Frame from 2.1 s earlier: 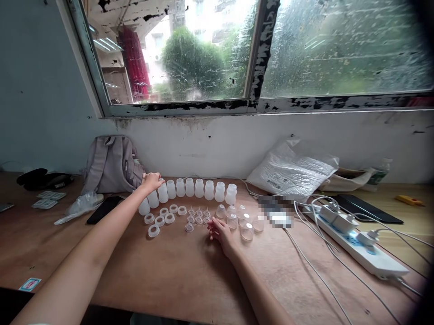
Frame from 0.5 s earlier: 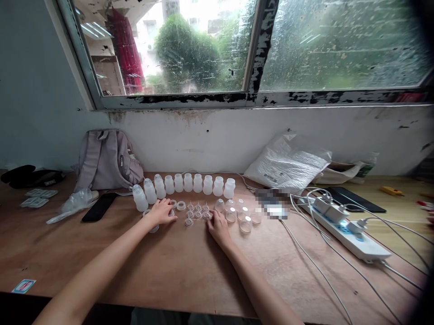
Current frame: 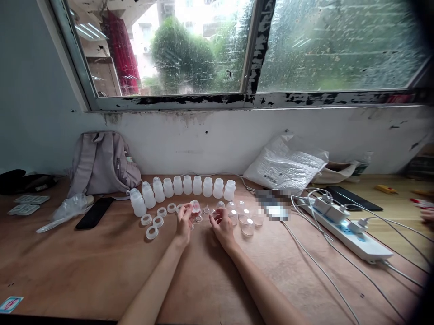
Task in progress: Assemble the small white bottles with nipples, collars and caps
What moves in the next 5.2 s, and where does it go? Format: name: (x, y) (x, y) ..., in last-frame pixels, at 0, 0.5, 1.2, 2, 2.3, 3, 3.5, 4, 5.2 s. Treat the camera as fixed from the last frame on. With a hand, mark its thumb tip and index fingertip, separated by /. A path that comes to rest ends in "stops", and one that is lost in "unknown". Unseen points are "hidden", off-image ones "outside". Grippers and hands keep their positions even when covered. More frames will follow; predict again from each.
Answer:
white screw collar ring: (194, 208) (202, 219) (202, 218) (200, 219) (205, 220) (207, 222) (207, 221) (207, 222) (198, 216)
clear silicone nipple: (211, 215) (204, 217) (203, 217) (201, 218) (205, 219) (207, 221) (208, 222) (207, 222) (202, 217)
left hand: (192, 206)/(195, 207) (201, 216)/(202, 214) (199, 214)/(203, 216) (202, 218)/(204, 215) (205, 221)/(208, 216) (208, 226)/(211, 219) (209, 231)/(212, 219) (206, 228)/(208, 218) (201, 216)/(202, 216)
right hand: (211, 216)/(215, 212) (210, 220)/(201, 214) (210, 224)/(201, 214) (205, 220)/(202, 219) (208, 221)/(206, 219) (210, 222)/(211, 222) (212, 224)/(214, 222) (208, 221)/(208, 220) (206, 217)/(206, 221)

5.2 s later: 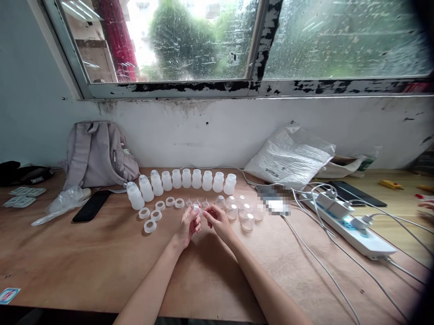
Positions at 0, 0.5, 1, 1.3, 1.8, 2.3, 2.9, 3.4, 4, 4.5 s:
white baby bottle body: (167, 181) (168, 179) (171, 187) (175, 209) (182, 206) (190, 216) (193, 220) (197, 224) (200, 231) (205, 232)
white screw collar ring: (197, 210) (205, 204) (204, 204) (203, 206) (201, 208) (203, 209) (206, 214) (209, 211) (212, 216) (213, 215)
clear silicone nipple: (201, 211) (210, 205) (209, 205) (207, 206) (205, 209) (209, 208) (211, 213) (213, 208) (216, 212) hidden
left hand: (199, 210)/(201, 210) (175, 182)/(170, 175) (171, 183)/(169, 182) (174, 201)/(175, 198) (187, 210)/(181, 195) (192, 221)/(194, 205) (196, 226)/(198, 211) (198, 215)/(201, 212) (205, 227)/(210, 227) (210, 230)/(214, 230)
right hand: (205, 211)/(205, 215) (214, 205)/(214, 209) (212, 206)/(213, 209) (210, 206)/(212, 209) (208, 208)/(209, 209) (213, 205)/(212, 207) (214, 204)/(220, 215) (214, 205)/(205, 201) (208, 213)/(203, 209) (209, 210)/(208, 210)

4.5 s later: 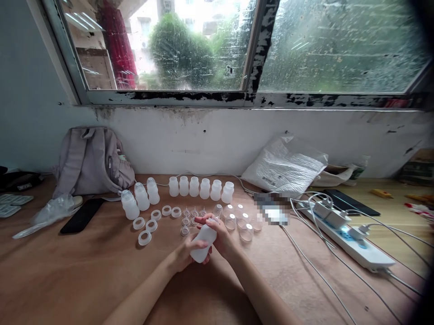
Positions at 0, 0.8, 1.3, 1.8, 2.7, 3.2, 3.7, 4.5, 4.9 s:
white baby bottle body: (203, 245) (207, 233) (202, 231) (188, 220) (191, 226) (193, 233) (198, 240) (193, 216) (198, 232)
white screw collar ring: (212, 226) hidden hidden (198, 213) (204, 219) (207, 230) (212, 239) (202, 205) (197, 212)
clear silicone nipple: hidden hidden hidden (204, 209) (211, 217) (215, 228) (220, 239) (206, 200) (197, 202)
clear dome bottle cap: (231, 222) (231, 222) (231, 222) (226, 220) (211, 218) (216, 228) (221, 239) (204, 201) (196, 203)
left hand: (208, 242)/(212, 243) (206, 239)/(205, 221) (204, 237)/(201, 218) (189, 225)/(186, 211) (194, 233)/(192, 216) (197, 241)/(198, 222) (200, 249)/(202, 228) (190, 227)/(182, 208) (192, 216)/(187, 201)
right hand: (208, 221)/(206, 221) (210, 218)/(209, 219) (214, 216)/(213, 208) (223, 217)/(222, 210) (215, 213)/(213, 210) (222, 209)/(214, 220) (216, 211)/(209, 230) (202, 224)/(196, 213) (202, 224)/(193, 221)

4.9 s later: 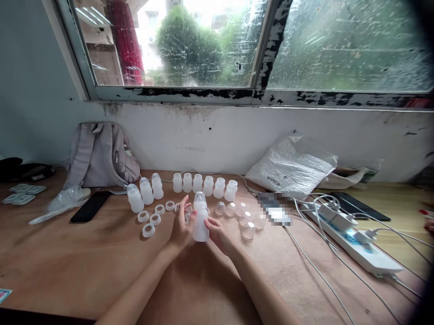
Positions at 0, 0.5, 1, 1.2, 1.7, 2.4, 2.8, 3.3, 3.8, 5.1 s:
white baby bottle body: (201, 227) (185, 201) (169, 185) stops
white screw collar ring: (200, 207) (180, 186) (169, 176) stops
white screw collar ring: (149, 230) (149, 230) (149, 230) (149, 230) (149, 230) (155, 228) (202, 216) (202, 216) (205, 219) (209, 222)
clear silicone nipple: (200, 198) hidden hidden hidden hidden (166, 172) stops
clear silicone nipple: hidden (189, 225) (189, 225) (189, 225) (189, 225) (190, 225) (210, 217) (203, 216) (206, 218) (209, 222)
clear dome bottle cap: (200, 199) (178, 181) (169, 172) stops
left hand: (195, 211)/(191, 197) (184, 183)/(179, 180) (172, 174)/(168, 171) (171, 175)/(167, 171) (173, 173)/(171, 168) (163, 225)/(161, 219) (197, 209)/(201, 207) (198, 213)/(199, 210) (204, 217)/(205, 212) (205, 227)/(212, 218)
right hand: (205, 219)/(196, 216) (208, 214)/(204, 216) (206, 217)/(204, 218) (206, 217)/(204, 218) (205, 219)/(204, 220) (193, 228)/(192, 224) (214, 219)/(212, 214) (206, 227)/(197, 217) (208, 219)/(209, 211) (210, 221)/(212, 217)

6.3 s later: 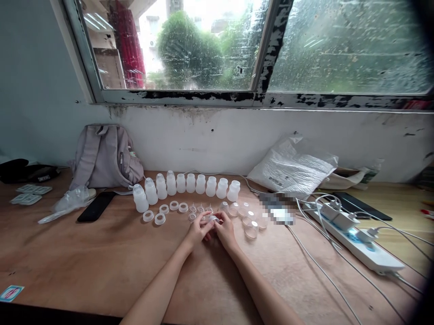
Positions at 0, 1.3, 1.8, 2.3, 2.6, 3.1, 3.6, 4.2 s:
white baby bottle body: (181, 183) (181, 183) (181, 183) (181, 183) (181, 183) (182, 183) (183, 217) (192, 217)
white screw collar ring: (212, 219) (206, 218) (205, 221) (204, 220) (208, 216) (208, 214) (208, 216) (207, 210)
left hand: (213, 222)/(212, 213) (204, 217)/(208, 215) (205, 216)/(209, 216) (208, 215)/(206, 220) (191, 201)/(195, 201) (182, 176)/(183, 177) (178, 211)/(180, 210) (196, 222)/(193, 206)
right hand: (214, 219)/(213, 217) (208, 220)/(205, 215) (211, 216)/(211, 223) (210, 216)/(213, 225) (215, 212)/(216, 220) (214, 212)/(216, 219) (215, 212)/(217, 217) (213, 213)/(214, 212)

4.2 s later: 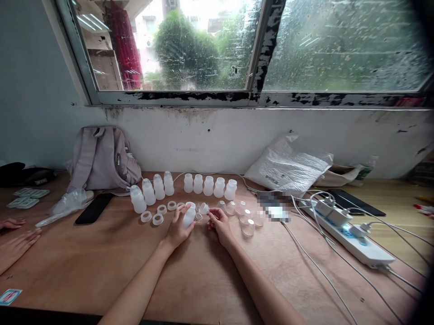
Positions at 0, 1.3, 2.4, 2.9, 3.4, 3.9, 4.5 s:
white baby bottle body: (189, 217) (192, 224) (191, 227) (191, 226) (192, 229) (194, 240) (198, 242)
white screw collar ring: (203, 209) (203, 218) (204, 221) (204, 220) (203, 219) (207, 226) (208, 226)
clear silicone nipple: (207, 212) (209, 216) (209, 219) (209, 217) (207, 216) (211, 221) hidden
left hand: (193, 222)/(190, 206) (193, 230)/(195, 215) (193, 231)/(196, 216) (195, 230)/(197, 217) (196, 220)/(198, 220) (197, 236)/(207, 240) (207, 244)/(209, 238)
right hand: (210, 213)/(211, 211) (212, 211)/(212, 215) (211, 213)/(214, 221) (211, 214)/(212, 217) (206, 218)/(203, 212) (207, 222)/(200, 213) (204, 220)/(204, 222)

